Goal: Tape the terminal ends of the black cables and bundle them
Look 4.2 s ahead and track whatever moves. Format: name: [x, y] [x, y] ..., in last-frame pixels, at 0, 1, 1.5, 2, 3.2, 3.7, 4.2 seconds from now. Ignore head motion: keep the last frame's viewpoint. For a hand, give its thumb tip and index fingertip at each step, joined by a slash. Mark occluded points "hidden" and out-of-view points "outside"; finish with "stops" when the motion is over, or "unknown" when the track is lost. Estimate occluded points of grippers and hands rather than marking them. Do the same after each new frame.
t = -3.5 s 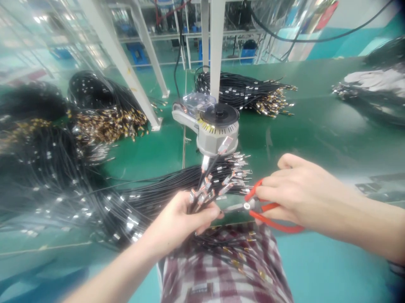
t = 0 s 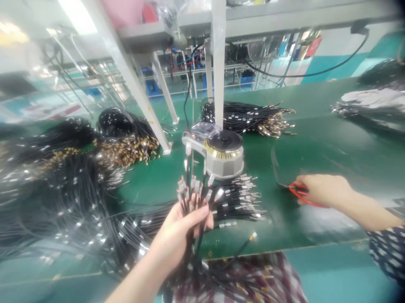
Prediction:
handful of black cables with silver terminals: [193, 205] [187, 212] [191, 206] [193, 209] stops
piece of yellow tape: hidden hidden hidden hidden [254, 138] [247, 140] [230, 182]
left hand: [212, 206]/[209, 212] [213, 215]/[213, 220] [217, 213]/[212, 223] [218, 215]/[213, 218] [217, 215]/[212, 220] [218, 216]/[214, 221] [217, 215]/[212, 213]
right hand: [306, 191]/[304, 190] [200, 205]/[201, 200] [248, 149]/[247, 153] [241, 146]/[243, 152] [250, 141]/[254, 140] [243, 144]/[250, 141] [233, 182]/[236, 181]

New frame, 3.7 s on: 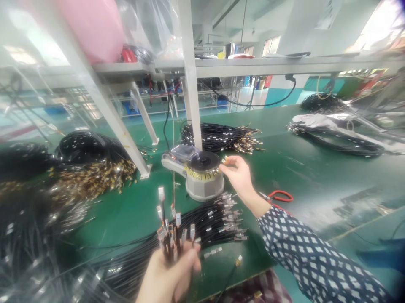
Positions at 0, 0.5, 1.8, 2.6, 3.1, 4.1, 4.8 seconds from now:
handful of black cables with silver terminals: [171, 245] [170, 246] [174, 252] [169, 246] [169, 246] [178, 251] [183, 244]
piece of yellow tape: [223, 161] [210, 206] [199, 228] [195, 238] [192, 240] [189, 262] hidden
left hand: [200, 247]/[197, 254] [198, 245]/[195, 243] [199, 251]/[196, 234] [198, 248]/[189, 250] [196, 246]/[189, 247] [203, 270]/[199, 281] [207, 258]/[204, 263]
right hand: [221, 165]/[226, 162] [212, 206]/[216, 204] [201, 236]/[206, 240] [199, 238]/[198, 245] [194, 239]/[198, 247] [188, 269]/[193, 259] [211, 259]/[216, 251]

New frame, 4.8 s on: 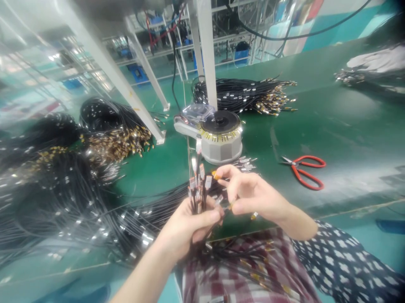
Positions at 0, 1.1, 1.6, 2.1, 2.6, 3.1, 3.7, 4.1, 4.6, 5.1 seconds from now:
handful of black cables with silver terminals: [199, 199] [201, 208] [186, 202] [189, 201] [197, 203] [193, 199] [188, 199] [193, 196] [193, 203] [196, 207]
piece of yellow tape: [216, 177] [209, 180] [214, 184] [219, 181] [220, 187] [220, 190] [217, 179] [231, 193] [223, 200] [222, 203]
piece of yellow tape: [230, 207] hidden hidden [217, 204] [221, 219] [224, 218] [222, 204] [264, 212] [255, 218] [258, 229]
left hand: [224, 212]/[220, 215] [222, 215]/[217, 210] [211, 203]/[207, 191] [212, 203]/[214, 198] [221, 215]/[215, 215] [214, 201]/[211, 198] [212, 200]/[207, 196] [219, 197]/[215, 192] [216, 201]/[216, 199] [211, 204]/[216, 205]
right hand: [228, 213]/[233, 207] [220, 206]/[223, 210] [216, 197]/[230, 190] [218, 204]/[234, 200] [222, 219]/[235, 222] [227, 217]/[237, 224] [248, 186]/[238, 184] [248, 190]/[237, 188] [240, 198]/[231, 195] [244, 204]/[234, 199]

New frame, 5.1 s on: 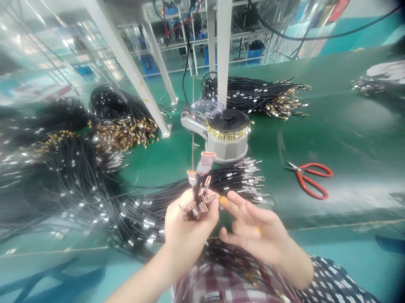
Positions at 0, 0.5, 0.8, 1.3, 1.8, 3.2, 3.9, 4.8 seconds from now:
handful of black cables with silver terminals: [197, 202] [190, 211] [201, 198] [198, 194] [198, 194] [195, 192] [190, 189] [195, 194]
piece of yellow tape: [223, 201] [228, 203] [228, 203] [222, 197] [217, 191] [213, 195] [209, 192] hidden
piece of yellow tape: [259, 231] [248, 226] hidden hidden hidden [233, 190] [229, 188] [228, 190]
left hand: [213, 201]/[217, 203] [210, 201]/[215, 200] [223, 202]/[219, 196] [222, 202]/[216, 199] [219, 199]/[216, 189] [220, 201]/[211, 198] [213, 196]/[208, 195] [219, 201]/[216, 208]
right hand: [246, 204]/[236, 198] [234, 208]/[244, 202] [233, 207]/[245, 203] [226, 196]/[238, 192] [219, 190]/[230, 187] [216, 192]/[226, 190] [213, 188]/[227, 186] [212, 196]/[230, 186]

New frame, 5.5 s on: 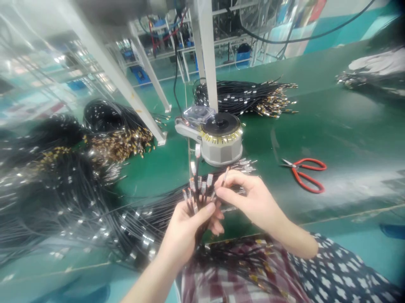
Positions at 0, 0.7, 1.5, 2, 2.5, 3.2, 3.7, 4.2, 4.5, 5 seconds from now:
handful of black cables with silver terminals: [197, 201] [180, 202] [188, 202] [190, 203] [191, 203] [192, 203] [188, 201] [188, 201] [188, 201] [192, 200]
piece of yellow tape: [226, 197] [228, 201] [212, 198] [210, 199] [210, 200] [208, 199] [205, 196] [207, 199] stops
left hand: [216, 202]/[217, 205] [206, 198]/[203, 197] [210, 202]/[207, 197] [212, 203]/[210, 193] [213, 204]/[212, 193] [214, 205]/[208, 204] [210, 201]/[205, 204] [208, 199]/[208, 201] [208, 198]/[208, 204] [214, 201]/[209, 202]
right hand: [217, 190]/[223, 195] [227, 197]/[224, 195] [213, 200]/[220, 188] [212, 198]/[218, 187] [211, 197]/[219, 187] [211, 197]/[218, 187] [213, 188]/[210, 190] [207, 193]/[213, 202] [205, 193]/[211, 201] [208, 193]/[213, 198]

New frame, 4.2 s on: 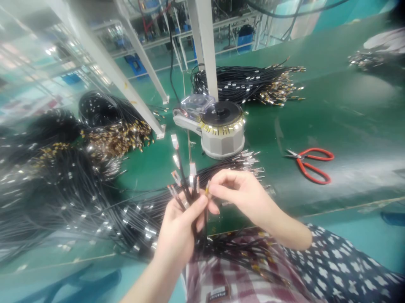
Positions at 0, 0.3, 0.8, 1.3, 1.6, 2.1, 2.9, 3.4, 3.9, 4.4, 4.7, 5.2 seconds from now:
handful of black cables with silver terminals: [188, 195] [188, 195] [192, 194] [192, 193] [198, 192] [197, 191] [183, 192] [171, 193] [194, 192] [188, 191] [193, 196] [191, 194]
piece of yellow tape: [207, 193] [205, 192] [208, 190] [207, 190] [223, 184] hidden hidden hidden hidden hidden hidden hidden
left hand: [209, 193]/[209, 195] [208, 191]/[209, 198] [214, 194]/[210, 196] [213, 194]/[212, 200] [218, 197]/[218, 196] [218, 192]/[220, 194] [202, 184]/[206, 196] [173, 199]/[193, 190] [223, 199]/[220, 198] [214, 192]/[216, 193] [223, 197]/[216, 202] [217, 195]/[213, 209]
right hand: [207, 187]/[214, 196] [205, 187]/[212, 194] [208, 187]/[213, 191] [208, 188]/[210, 192] [220, 171]/[217, 177] [215, 183]/[216, 185] [220, 175]/[219, 181] [212, 189]/[208, 196] [206, 221]/[202, 232] [206, 224]/[201, 234] [220, 196]/[216, 199] [219, 165]/[220, 172]

